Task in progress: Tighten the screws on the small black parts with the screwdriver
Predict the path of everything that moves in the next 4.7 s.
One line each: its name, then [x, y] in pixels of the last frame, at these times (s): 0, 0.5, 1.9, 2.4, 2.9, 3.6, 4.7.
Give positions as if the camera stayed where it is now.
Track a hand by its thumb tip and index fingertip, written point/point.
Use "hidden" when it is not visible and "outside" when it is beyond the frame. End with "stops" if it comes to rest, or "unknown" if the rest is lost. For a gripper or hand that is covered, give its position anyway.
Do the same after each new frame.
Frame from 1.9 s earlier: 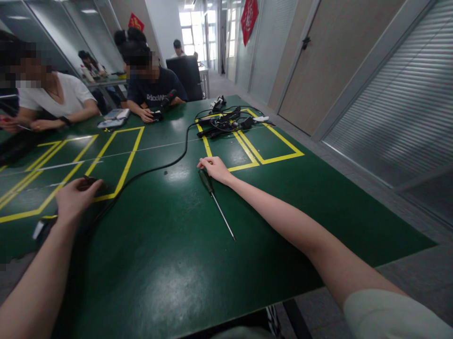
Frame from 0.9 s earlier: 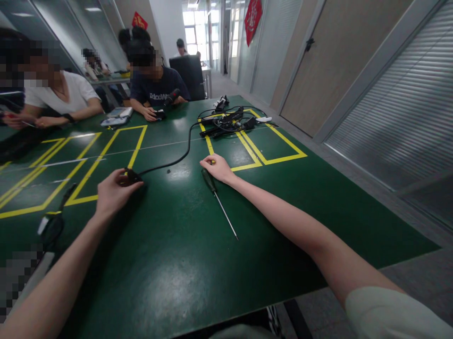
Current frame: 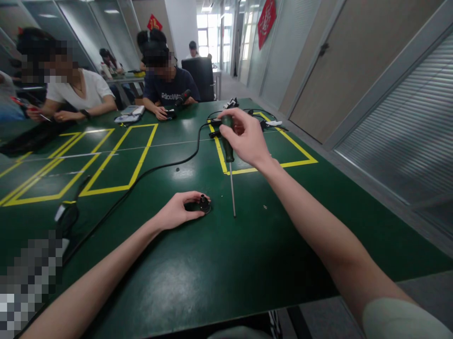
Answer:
green-handled screwdriver: [229, 156] [226, 148] [214, 159] [214, 161] [214, 161] [211, 162] [210, 160]
right hand: [220, 128]/[215, 123] [226, 114]/[224, 94] [214, 137]/[204, 105] [206, 144]/[200, 110] [221, 135]/[200, 111] [212, 138]/[200, 117] [215, 135]/[204, 113]

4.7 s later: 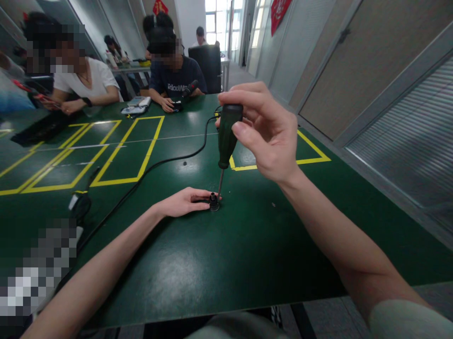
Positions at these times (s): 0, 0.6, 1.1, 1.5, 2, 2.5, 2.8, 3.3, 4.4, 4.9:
left hand: [211, 209]/[221, 198] [211, 210]/[221, 198] [213, 213]/[220, 198] [213, 212]/[220, 199] [216, 210]/[220, 200] [215, 210]/[221, 199] [216, 210]/[221, 198] [219, 210]/[222, 198] [222, 211]/[225, 190] [223, 212]/[223, 201]
right hand: [233, 129]/[220, 104] [226, 139]/[219, 108] [227, 133]/[216, 105] [230, 131]/[216, 100] [238, 127]/[223, 105] [227, 130]/[225, 104] [234, 127]/[224, 105] [225, 135]/[228, 105] [240, 125]/[232, 97] [244, 122]/[233, 96]

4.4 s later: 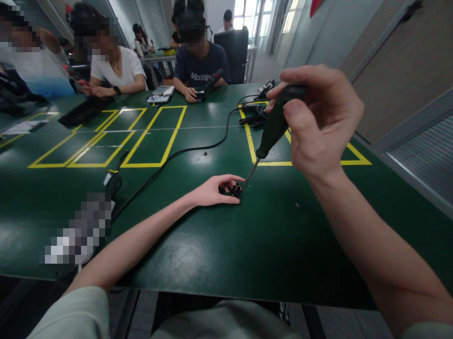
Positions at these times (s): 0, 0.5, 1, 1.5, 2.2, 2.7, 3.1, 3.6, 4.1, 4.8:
left hand: [240, 203]/[245, 183] [241, 204]/[241, 194] stops
right hand: [287, 110]/[283, 78] [292, 107]/[285, 77] [307, 105]/[283, 82] [294, 111]/[281, 89] [290, 109]/[286, 73] [304, 100]/[280, 80] [302, 103]/[285, 78] [301, 105]/[282, 84] [304, 108]/[293, 84] [300, 105]/[288, 78]

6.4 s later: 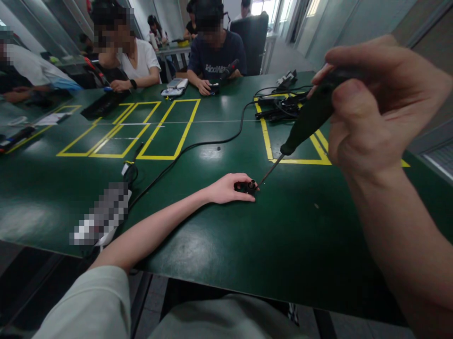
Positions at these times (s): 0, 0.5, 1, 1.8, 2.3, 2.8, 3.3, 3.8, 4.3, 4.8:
green-handled screwdriver: [297, 135] [298, 133] [298, 133] [299, 132] [299, 135] [298, 136] [300, 135] [293, 134] [311, 127] [292, 130]
left hand: [255, 202]/[257, 193] [255, 203]/[256, 193] [255, 202]/[256, 193] [255, 203]/[257, 193] [254, 203]/[256, 193] [255, 203]/[257, 193] [254, 203]/[255, 194] [254, 203]/[257, 193] [256, 203]/[248, 191] [254, 199]/[241, 187]
right hand: [332, 95]/[330, 56] [344, 91]/[342, 57] [349, 92]/[334, 67] [362, 85]/[337, 64] [344, 95]/[334, 64] [329, 100]/[336, 68] [361, 84]/[338, 67] [327, 104]/[329, 66] [347, 90]/[390, 27] [314, 106]/[325, 59]

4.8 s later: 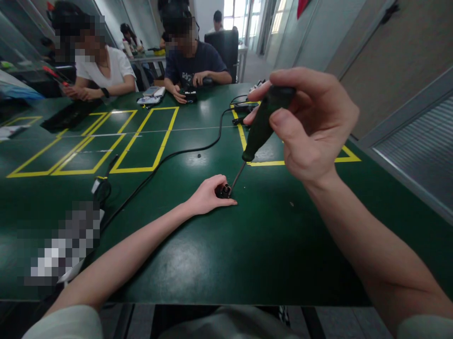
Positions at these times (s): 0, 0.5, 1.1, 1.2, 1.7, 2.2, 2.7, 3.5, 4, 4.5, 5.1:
green-handled screwdriver: [254, 142] [251, 149] [251, 149] [248, 149] [254, 146] [252, 149] [250, 151] [249, 157] [248, 154] stops
right hand: [269, 120]/[270, 81] [253, 132]/[260, 99] [250, 140]/[253, 97] [252, 138]/[254, 83] [283, 112]/[260, 88] [272, 121]/[258, 104] [260, 126]/[253, 107] [253, 142]/[250, 109] [252, 139]/[254, 96] [253, 136]/[248, 94] [254, 137]/[254, 97]

